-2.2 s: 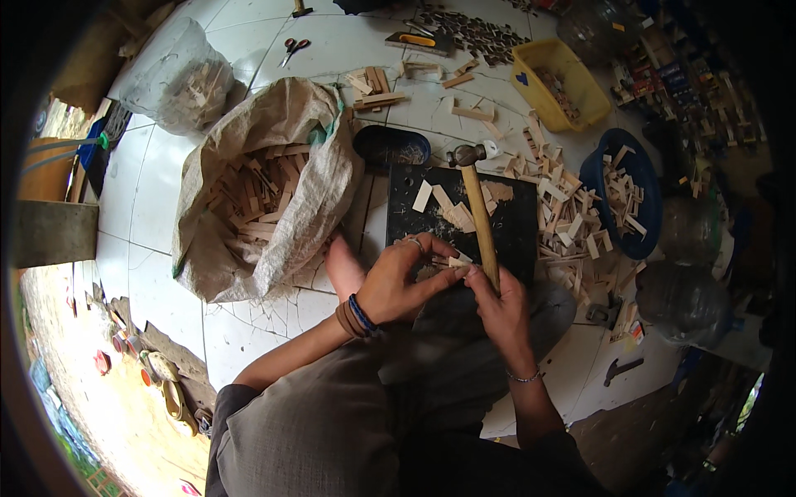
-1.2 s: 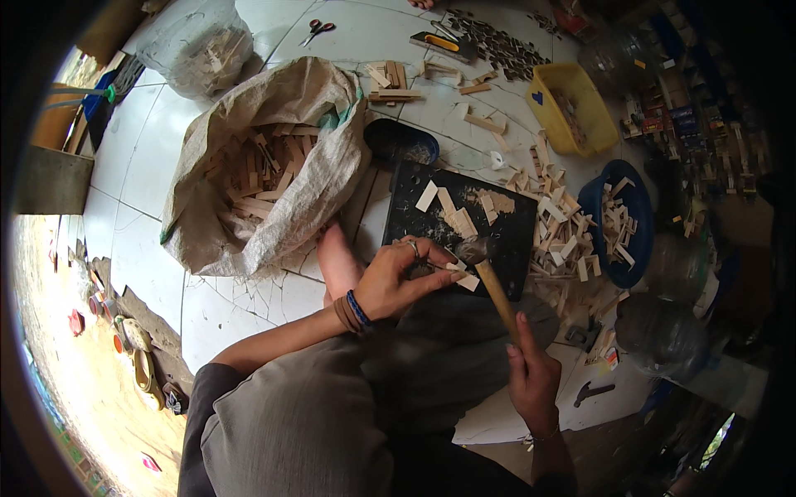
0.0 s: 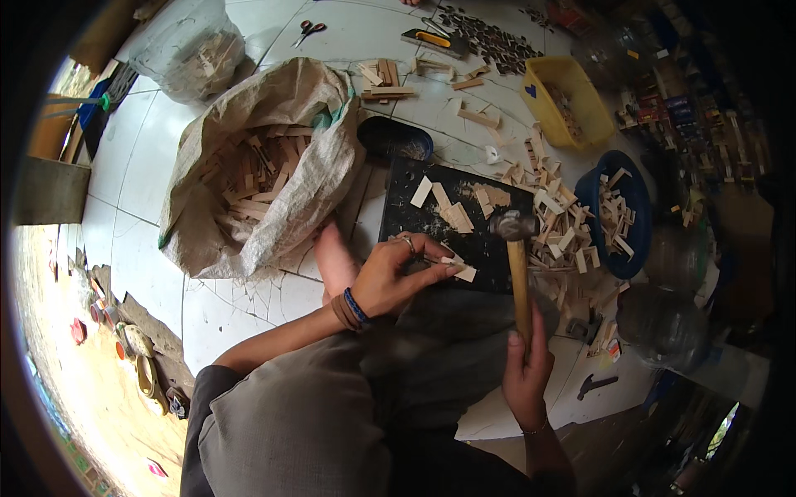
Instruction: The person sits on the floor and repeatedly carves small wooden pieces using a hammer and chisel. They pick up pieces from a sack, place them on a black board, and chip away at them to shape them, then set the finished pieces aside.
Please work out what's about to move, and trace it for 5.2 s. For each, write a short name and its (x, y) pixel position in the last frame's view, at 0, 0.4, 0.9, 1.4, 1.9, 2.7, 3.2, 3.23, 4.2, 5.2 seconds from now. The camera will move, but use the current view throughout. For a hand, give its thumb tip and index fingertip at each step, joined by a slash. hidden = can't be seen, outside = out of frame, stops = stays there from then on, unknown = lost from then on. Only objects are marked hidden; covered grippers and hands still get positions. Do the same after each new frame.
wooden-handled hammer: (520, 283) (476, 226) (483, 219) (482, 220) (475, 220) (474, 203) (472, 200) (472, 200) (499, 307) (525, 318)
right hand: (509, 330)/(518, 301) (465, 272)/(455, 284) (468, 267)/(463, 280) (467, 272)/(467, 285) (467, 272)/(469, 280) (459, 245)/(454, 253) (455, 239)/(451, 250) (454, 239)/(450, 249) (515, 349)/(521, 315) (520, 350)/(526, 323)

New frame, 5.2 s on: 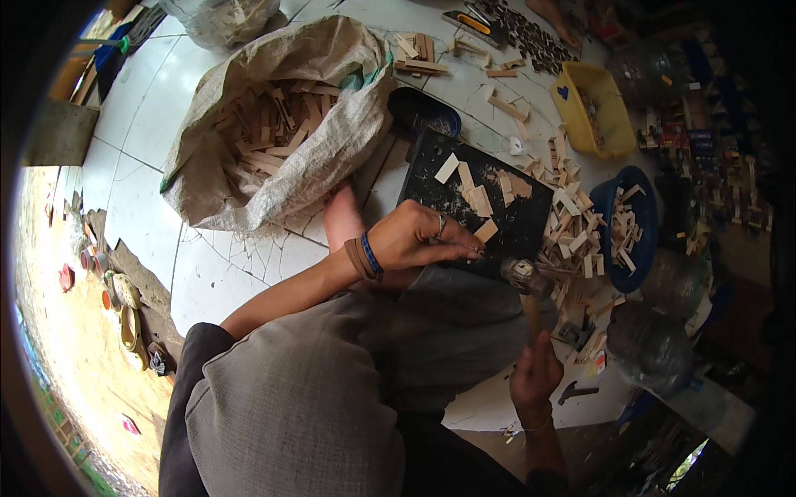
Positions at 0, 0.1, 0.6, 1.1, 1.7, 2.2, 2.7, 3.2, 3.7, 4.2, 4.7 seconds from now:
wooden-handled hammer: (531, 312) (508, 290) (517, 283) (517, 278) (508, 289) (541, 308) (513, 290) (503, 287) (517, 285) (551, 307) (564, 341)
left hand: (461, 256)/(470, 247) (461, 255)/(469, 247) (463, 255)/(473, 243) (466, 256)/(470, 245) (467, 257)/(466, 249) (468, 258)/(471, 249) (466, 256)/(476, 242) (466, 254)/(485, 213) (465, 255)/(479, 214) stops
right hand: (520, 343)/(533, 317) (515, 343)/(523, 310) (517, 336)/(531, 301) (515, 331)/(531, 297) (515, 339)/(525, 306) (524, 345)/(542, 317) (516, 340)/(528, 307) (515, 344)/(526, 310) (518, 340)/(533, 309) (522, 351)/(547, 324) (514, 361)/(543, 332)

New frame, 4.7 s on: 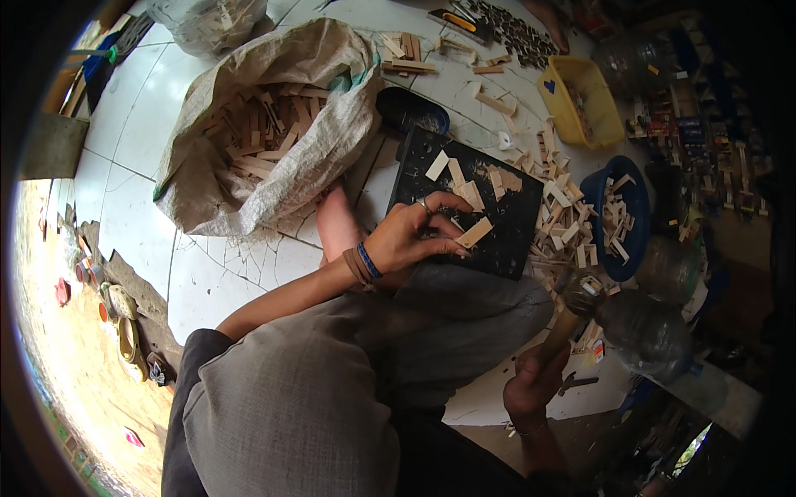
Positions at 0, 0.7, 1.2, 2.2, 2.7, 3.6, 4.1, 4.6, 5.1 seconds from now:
wooden-handled hammer: (561, 331) (558, 312) (619, 359) (516, 248) stops
long wooden slat assembly: (461, 241) (460, 242) (460, 242) (488, 252) (484, 266) (475, 270) (472, 265) (469, 263) (460, 242)
short pale wooden slat: (474, 232) (473, 234) (472, 235) (502, 257) (490, 233) stops
left hand: (457, 248)/(465, 210) (458, 248)/(463, 211) (455, 250)/(463, 212) (478, 250)/(486, 241) (472, 265)/(472, 256) (467, 267)/(464, 258) (461, 263)/(461, 252) (460, 260)/(458, 251) (446, 241)/(458, 222)
right hand: (512, 353)/(539, 323) (528, 359)/(563, 330) (552, 364)/(588, 336) (511, 279)/(521, 252) (508, 276)/(499, 263) (498, 274)/(487, 265) (494, 270)/(483, 259) (491, 267)/(479, 258) (494, 244)/(479, 234)

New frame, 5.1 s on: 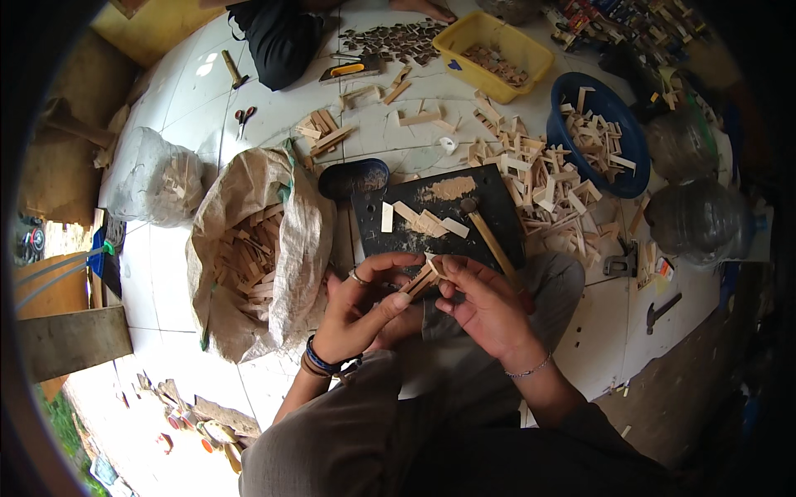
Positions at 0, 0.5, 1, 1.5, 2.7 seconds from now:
long wooden slat assembly: (419, 281) (413, 286) (363, 270) (356, 245) (340, 309)
short pale wooden slat: (437, 260) (437, 260) (437, 260) (450, 265) (410, 296)
left hand: (401, 289)/(407, 265) (390, 313)/(418, 297) (362, 278)/(362, 257) (368, 256)/(364, 227) (377, 314)/(353, 309)
right hand: (453, 264)/(437, 262) (447, 247)/(440, 252) (475, 261)/(465, 245) (455, 274)/(456, 262) (402, 320)/(402, 299)

